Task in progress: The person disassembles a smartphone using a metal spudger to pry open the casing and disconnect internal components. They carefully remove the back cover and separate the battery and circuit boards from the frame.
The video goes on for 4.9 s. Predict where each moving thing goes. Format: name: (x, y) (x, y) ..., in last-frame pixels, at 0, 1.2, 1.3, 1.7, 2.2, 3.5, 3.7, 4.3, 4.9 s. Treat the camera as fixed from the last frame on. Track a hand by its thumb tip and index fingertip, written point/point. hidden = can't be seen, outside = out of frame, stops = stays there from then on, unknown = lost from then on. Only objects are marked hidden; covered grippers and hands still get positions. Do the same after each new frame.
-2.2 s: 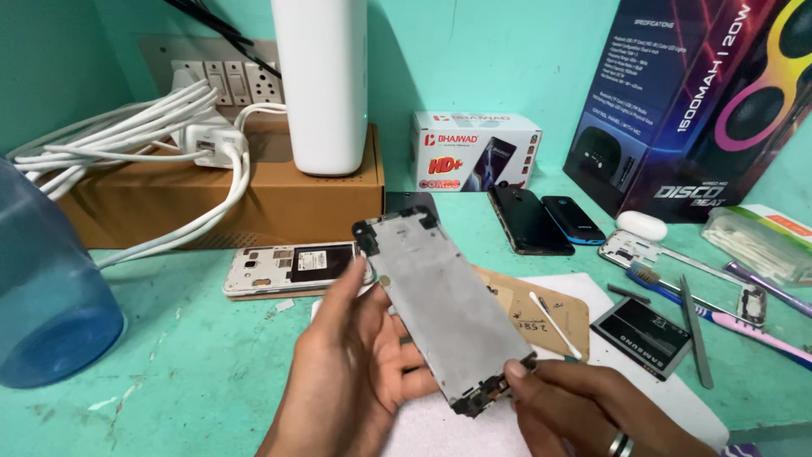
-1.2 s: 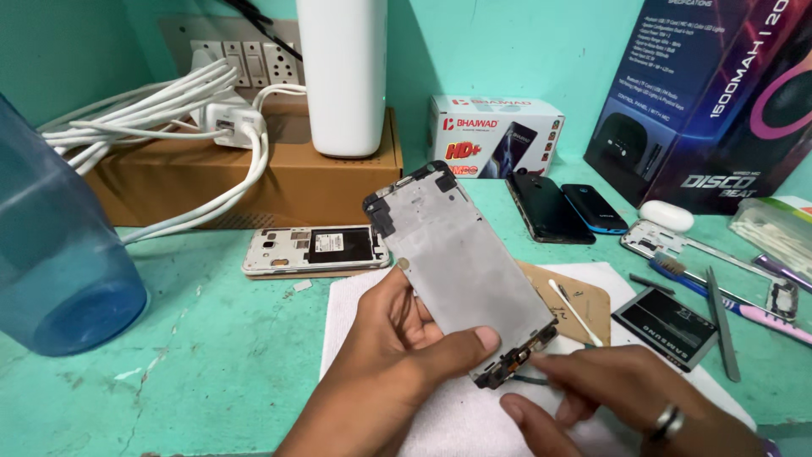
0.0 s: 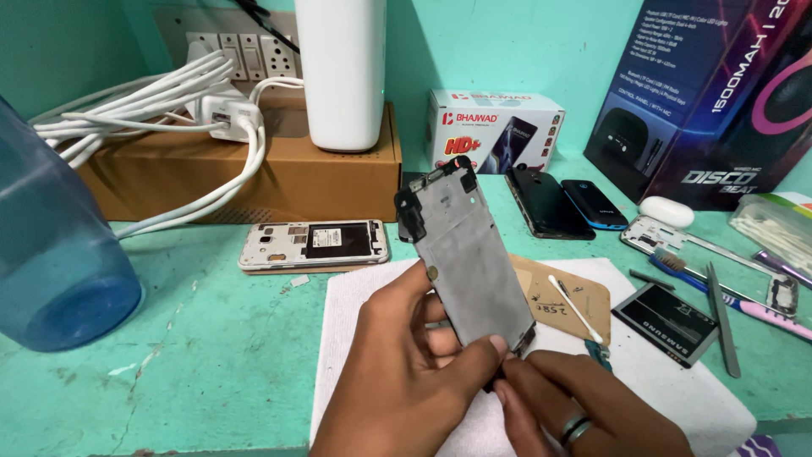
phone midframe with grey and black sides: (464, 269) (457, 279) (457, 279) (461, 281) (462, 281) (396, 332) (385, 330) (363, 342) (366, 352)
small dark flex cable: (521, 345) (556, 329) (560, 328) (575, 333) (581, 340) hidden hidden hidden hidden
left hand: (494, 345)/(486, 263) (493, 345)/(473, 280) (491, 345)/(467, 284) (494, 354)/(480, 282) (494, 354)/(477, 282) (420, 271)/(397, 296) (383, 255)/(382, 296) (368, 273)/(372, 300) (372, 280)/(380, 318)
right hand: (509, 391)/(511, 365) (561, 370)/(560, 332) (570, 364)/(568, 328) (604, 336)/(614, 313) (616, 336)/(624, 318) outside/(558, 436) outside/(554, 429) (536, 451)/(504, 426) (532, 416)/(533, 407)

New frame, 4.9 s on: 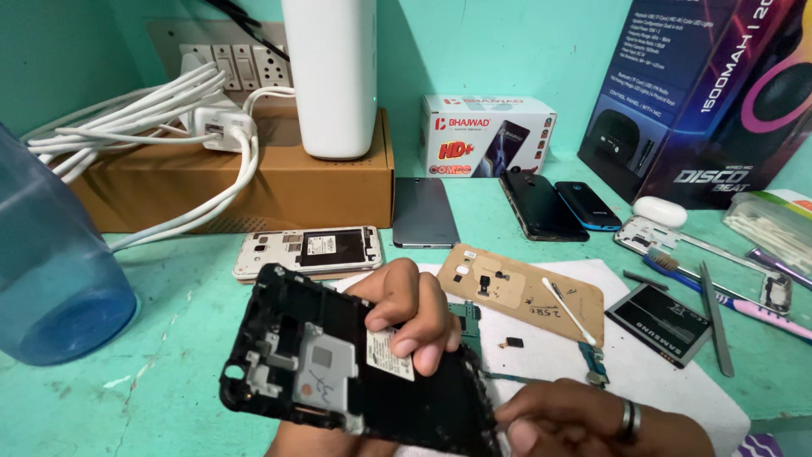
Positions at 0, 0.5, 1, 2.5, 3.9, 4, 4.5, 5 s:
phone midframe with grey and black sides: (363, 364) (411, 352) (401, 339) (402, 331) (398, 330) (405, 338) (427, 337) (431, 333)
small dark flex cable: hidden hidden hidden (601, 359) (641, 330) (640, 333) (633, 331) (652, 350)
left hand: (366, 293)/(375, 331) (526, 397)/(452, 252) (505, 386)/(467, 286) (505, 379)/(460, 275) (510, 383)/(433, 282) (517, 401)/(447, 280) (519, 437)/(478, 292) (508, 445)/(498, 305)
right hand: (531, 427)/(533, 418) (560, 381)/(556, 377) (530, 379)/(526, 334) (565, 347)/(562, 333) (601, 327)/(582, 311) (599, 328)/(580, 311) (605, 337)/(584, 322) (621, 346)/(596, 332)

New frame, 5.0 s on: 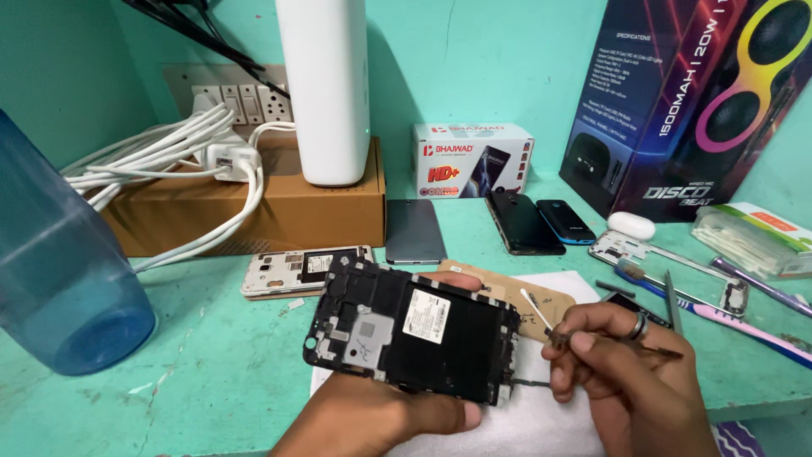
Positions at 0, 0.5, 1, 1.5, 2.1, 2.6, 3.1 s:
phone midframe with grey and black sides: (412, 331) (429, 339) (412, 333) (334, 310) (363, 328) (366, 337) (365, 353)
small dark flex cable: (606, 343) (562, 355) hidden hidden (518, 402) (525, 380) (526, 381)
left hand: (476, 422)/(469, 306) (495, 439)/(478, 305) (467, 393)/(413, 276) (391, 358)/(337, 258) (377, 379)/(350, 280) (357, 392)/(316, 269) (340, 406)/(308, 275)
right hand: (586, 342)/(565, 331) (586, 353)/(577, 338) (589, 369)/(588, 351) (551, 383)/(546, 367) (529, 395)/(528, 378) (518, 380)/(541, 302) (577, 322)/(610, 269)

